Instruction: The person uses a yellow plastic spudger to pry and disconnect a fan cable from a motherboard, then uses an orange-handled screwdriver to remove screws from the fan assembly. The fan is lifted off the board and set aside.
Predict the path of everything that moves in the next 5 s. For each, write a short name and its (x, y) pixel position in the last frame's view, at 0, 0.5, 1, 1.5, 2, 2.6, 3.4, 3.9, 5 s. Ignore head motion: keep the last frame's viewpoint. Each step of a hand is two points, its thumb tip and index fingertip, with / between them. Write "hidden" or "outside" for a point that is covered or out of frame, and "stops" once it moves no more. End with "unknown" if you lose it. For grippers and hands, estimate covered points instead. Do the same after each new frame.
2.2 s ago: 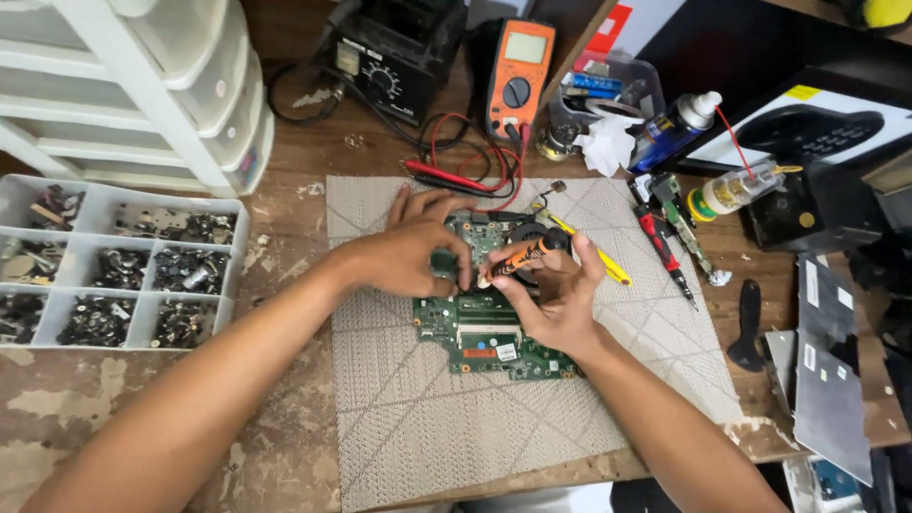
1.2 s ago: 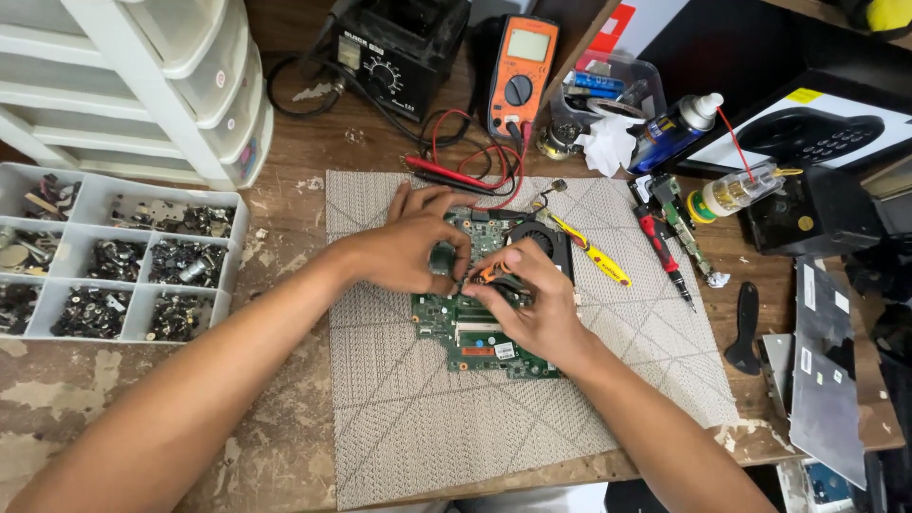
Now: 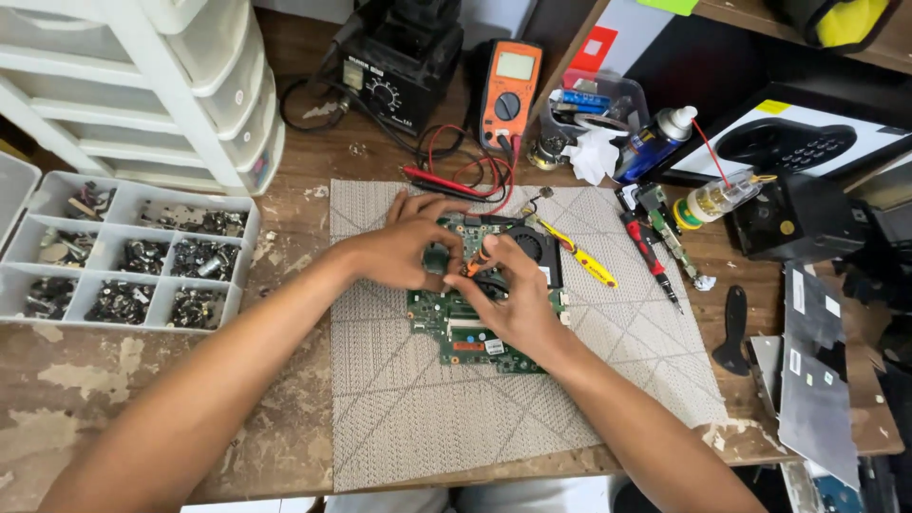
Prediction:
orange and black screwdriver: (476, 264) (528, 254) (534, 249) (527, 254) (524, 256) (492, 265) (480, 274) (473, 265) (479, 263)
right hand: (463, 278)/(492, 238) (501, 268)/(568, 233) (509, 262)/(575, 223) (506, 267)/(566, 224) (503, 273)/(558, 233) (466, 285)/(515, 240) (465, 292)/(501, 246) (464, 287)/(487, 245) (467, 287)/(504, 250)

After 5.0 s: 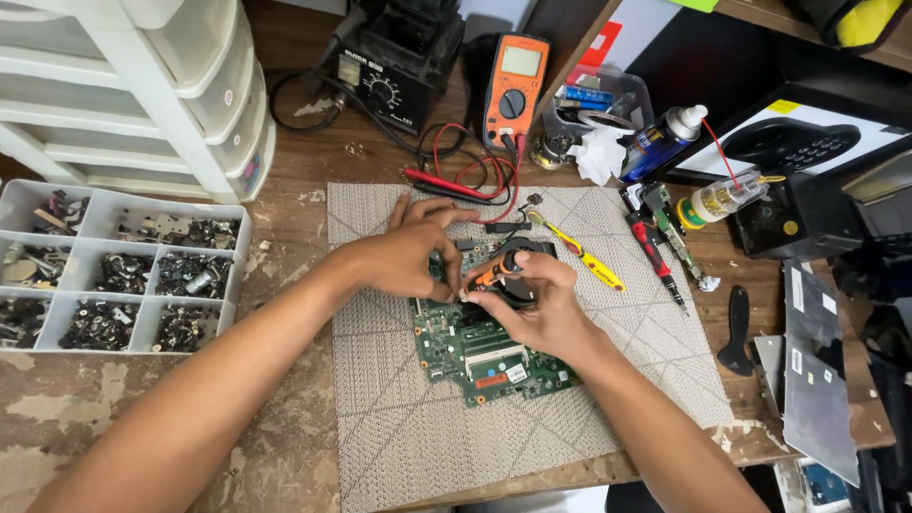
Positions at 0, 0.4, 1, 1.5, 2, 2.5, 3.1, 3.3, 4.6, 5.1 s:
right hand: (476, 297)/(518, 261) (471, 304)/(511, 268) (476, 297)/(513, 262) (471, 301)/(510, 273) (470, 300)/(508, 268) (472, 299)/(512, 265) (472, 305)/(502, 274) (468, 302)/(499, 272) (475, 294)/(502, 261) (479, 290)/(512, 259)

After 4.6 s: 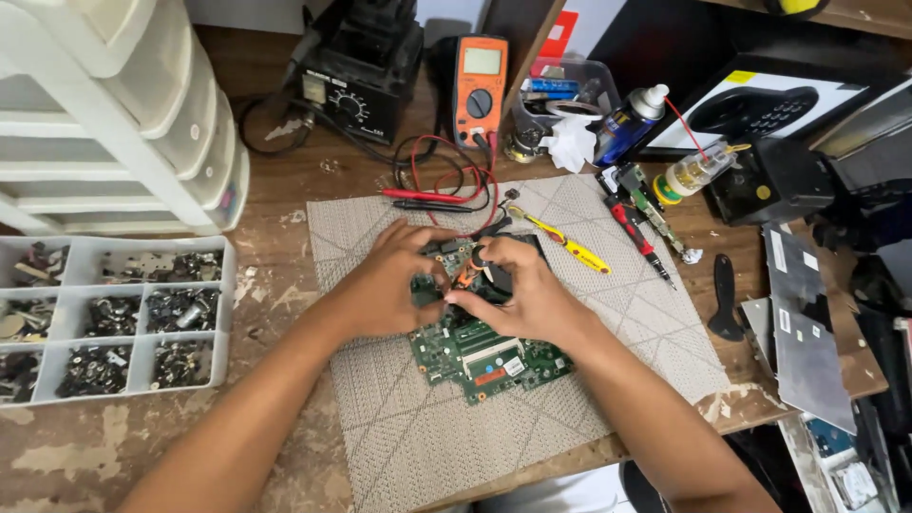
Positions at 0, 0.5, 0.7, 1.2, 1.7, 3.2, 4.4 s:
left hand: (445, 313)/(448, 298) (440, 314)/(450, 293) (440, 314)/(447, 293) (441, 317)/(449, 294) (464, 298)/(458, 254) (463, 308)/(451, 263) (482, 284)/(485, 260)

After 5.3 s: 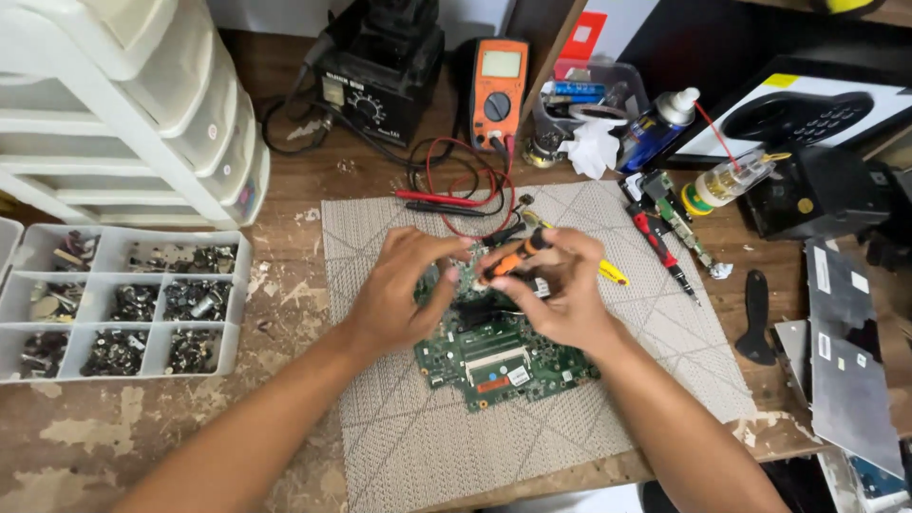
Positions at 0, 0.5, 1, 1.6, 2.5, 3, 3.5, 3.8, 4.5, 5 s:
orange and black screwdriver: (512, 259) (512, 251) (503, 251) (484, 266) (470, 274) (478, 274) (526, 243) (521, 251) (504, 266) (496, 273)
green motherboard with fan: (492, 321) (489, 317) (491, 314) (488, 314) (487, 314) (490, 312) (489, 313) (470, 314) stops
left hand: (459, 272)/(475, 245) (446, 310)/(446, 305) (456, 304)/(458, 287) (443, 308)/(445, 293) (438, 312)/(442, 298) (444, 304)/(443, 296) (449, 307)/(448, 299) (430, 302)/(426, 292) (458, 318)/(460, 296) (454, 316)/(461, 302)
right hand: (495, 280)/(542, 230) (497, 273)/(536, 218) (491, 272)/(532, 221) (476, 289)/(510, 244) (466, 294)/(486, 251) (452, 292)/(477, 240) (510, 265)/(557, 210) (502, 278)/(541, 218) (486, 297)/(524, 237) (484, 303)/(512, 243)

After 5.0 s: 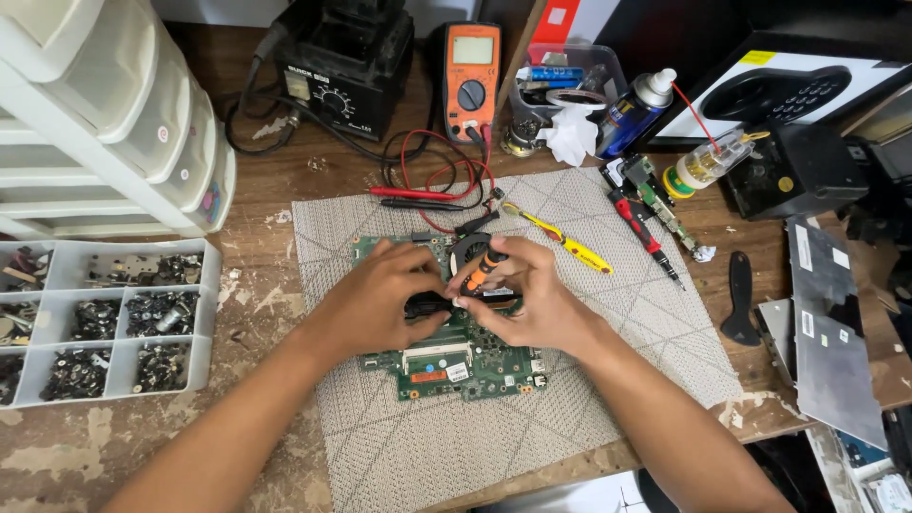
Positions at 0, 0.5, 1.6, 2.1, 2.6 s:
right hand: (468, 304)/(492, 243) (463, 306)/(482, 254) (470, 282)/(504, 239) (466, 286)/(491, 241) (459, 289)/(487, 237)

